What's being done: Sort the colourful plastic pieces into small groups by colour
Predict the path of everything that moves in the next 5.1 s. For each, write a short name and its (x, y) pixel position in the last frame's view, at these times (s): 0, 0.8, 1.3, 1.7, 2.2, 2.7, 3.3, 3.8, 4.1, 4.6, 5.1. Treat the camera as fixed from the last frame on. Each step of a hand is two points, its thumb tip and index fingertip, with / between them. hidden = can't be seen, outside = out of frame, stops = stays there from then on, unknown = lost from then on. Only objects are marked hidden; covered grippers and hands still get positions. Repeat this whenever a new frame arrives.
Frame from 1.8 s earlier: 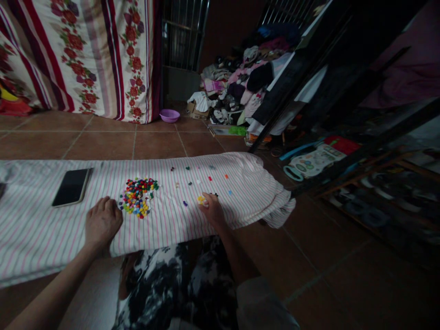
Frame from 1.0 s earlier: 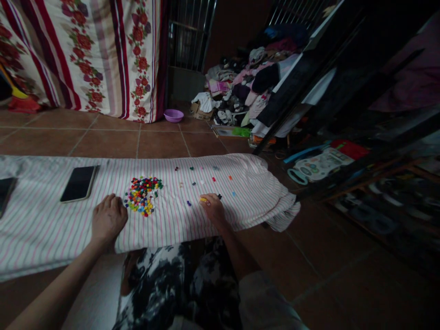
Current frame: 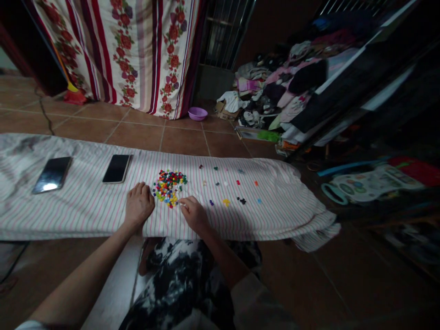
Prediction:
white plastic piece: (180, 204) (181, 197) (183, 198) (207, 186) (227, 186) (227, 185) hidden hidden hidden hidden hidden
right hand: (184, 207)/(177, 203) (182, 200)/(179, 199) (184, 201)/(181, 198) (208, 191)/(205, 187) (229, 189)/(226, 186) (230, 188)/(226, 185) (207, 190)/(201, 189) (184, 193)/(179, 189) (183, 192)/(180, 190) (184, 194)/(182, 192) (188, 192)/(186, 188)

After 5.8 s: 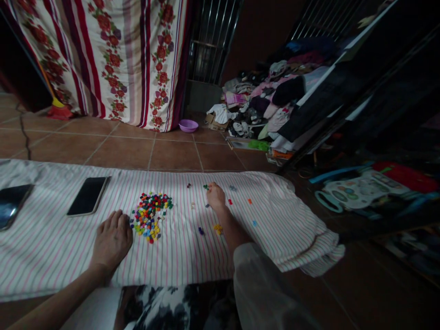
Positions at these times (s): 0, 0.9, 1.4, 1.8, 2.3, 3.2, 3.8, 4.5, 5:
pink plastic piece: hidden hidden hidden (158, 192) (160, 190) (197, 187) (217, 186) stops
right hand: (211, 191)/(207, 187) (175, 189)/(170, 190) (161, 194)/(158, 196) stops

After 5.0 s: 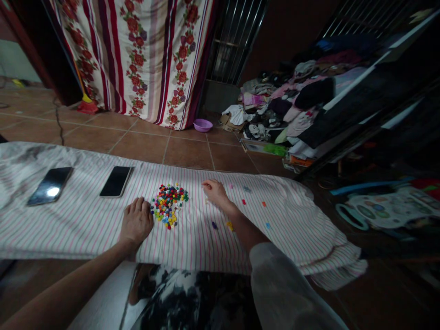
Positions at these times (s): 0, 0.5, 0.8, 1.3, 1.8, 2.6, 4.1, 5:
grey plastic piece: hidden hidden (185, 190) (190, 189) (208, 189) (249, 192) hidden hidden
right hand: (205, 187)/(200, 186) (187, 192)/(183, 190) (187, 192)/(183, 191) (189, 187)/(188, 187) (205, 188)/(206, 188) (251, 196)/(248, 193) (212, 230)/(205, 226) (185, 218)/(178, 215)

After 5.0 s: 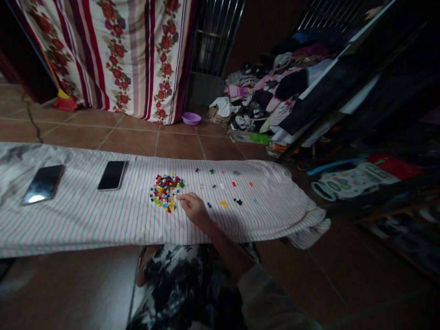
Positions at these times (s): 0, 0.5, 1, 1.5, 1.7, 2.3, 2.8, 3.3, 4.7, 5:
right hand: (183, 201)/(177, 200) (190, 198)/(184, 195) (182, 194)/(176, 193) (171, 192)/(165, 192) (164, 193)/(159, 194) (167, 190)/(164, 191) (163, 195)/(162, 195) (159, 191)/(156, 194) (160, 190)/(157, 190) (158, 191)/(156, 190)

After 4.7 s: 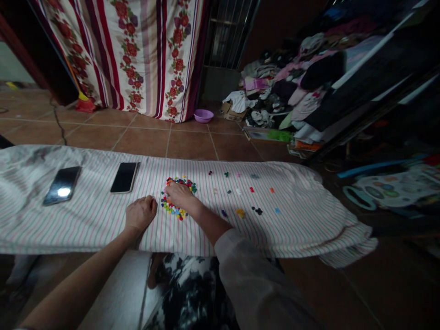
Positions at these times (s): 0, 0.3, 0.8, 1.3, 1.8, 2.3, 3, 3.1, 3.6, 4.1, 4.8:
dark grey plastic piece: hidden (168, 190) (172, 192) (197, 190) (229, 193) (230, 193) hidden hidden hidden hidden hidden
left hand: (153, 200)/(151, 205) (153, 200)/(151, 205) (153, 201)/(150, 206) (154, 201)/(150, 206) (154, 201)/(150, 206) (154, 201)/(150, 206) (153, 200)/(151, 200) (154, 200)/(153, 197) (156, 200)/(154, 188) stops
right hand: (171, 195)/(168, 195) (169, 196)/(167, 194) (175, 195)/(171, 193) (198, 194)/(195, 192) (231, 196)/(228, 192) (234, 197)/(229, 193) (231, 194)/(227, 191) (224, 193)/(220, 190) (176, 196)/(171, 195) (169, 194)/(168, 195) (169, 194)/(167, 194)

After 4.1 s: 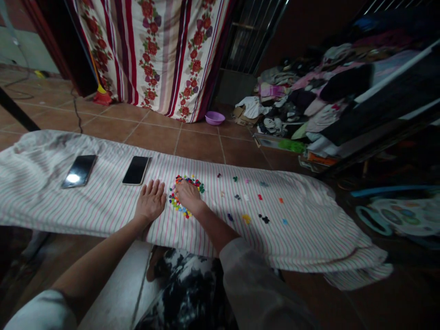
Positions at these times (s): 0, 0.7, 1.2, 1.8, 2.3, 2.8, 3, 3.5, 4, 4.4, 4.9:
dark grey plastic piece: hidden (175, 188) (187, 189) (235, 195) (238, 198) (237, 198) (237, 198) hidden hidden hidden hidden
right hand: (178, 192)/(176, 192) (178, 191)/(176, 191) (189, 192)/(187, 191) (236, 198)/(232, 193) (240, 201)/(236, 197) (238, 202)/(234, 195) (238, 202)/(235, 194) (222, 196)/(219, 192) (215, 196)/(212, 194) (217, 190)/(213, 190) (199, 184)/(196, 180)

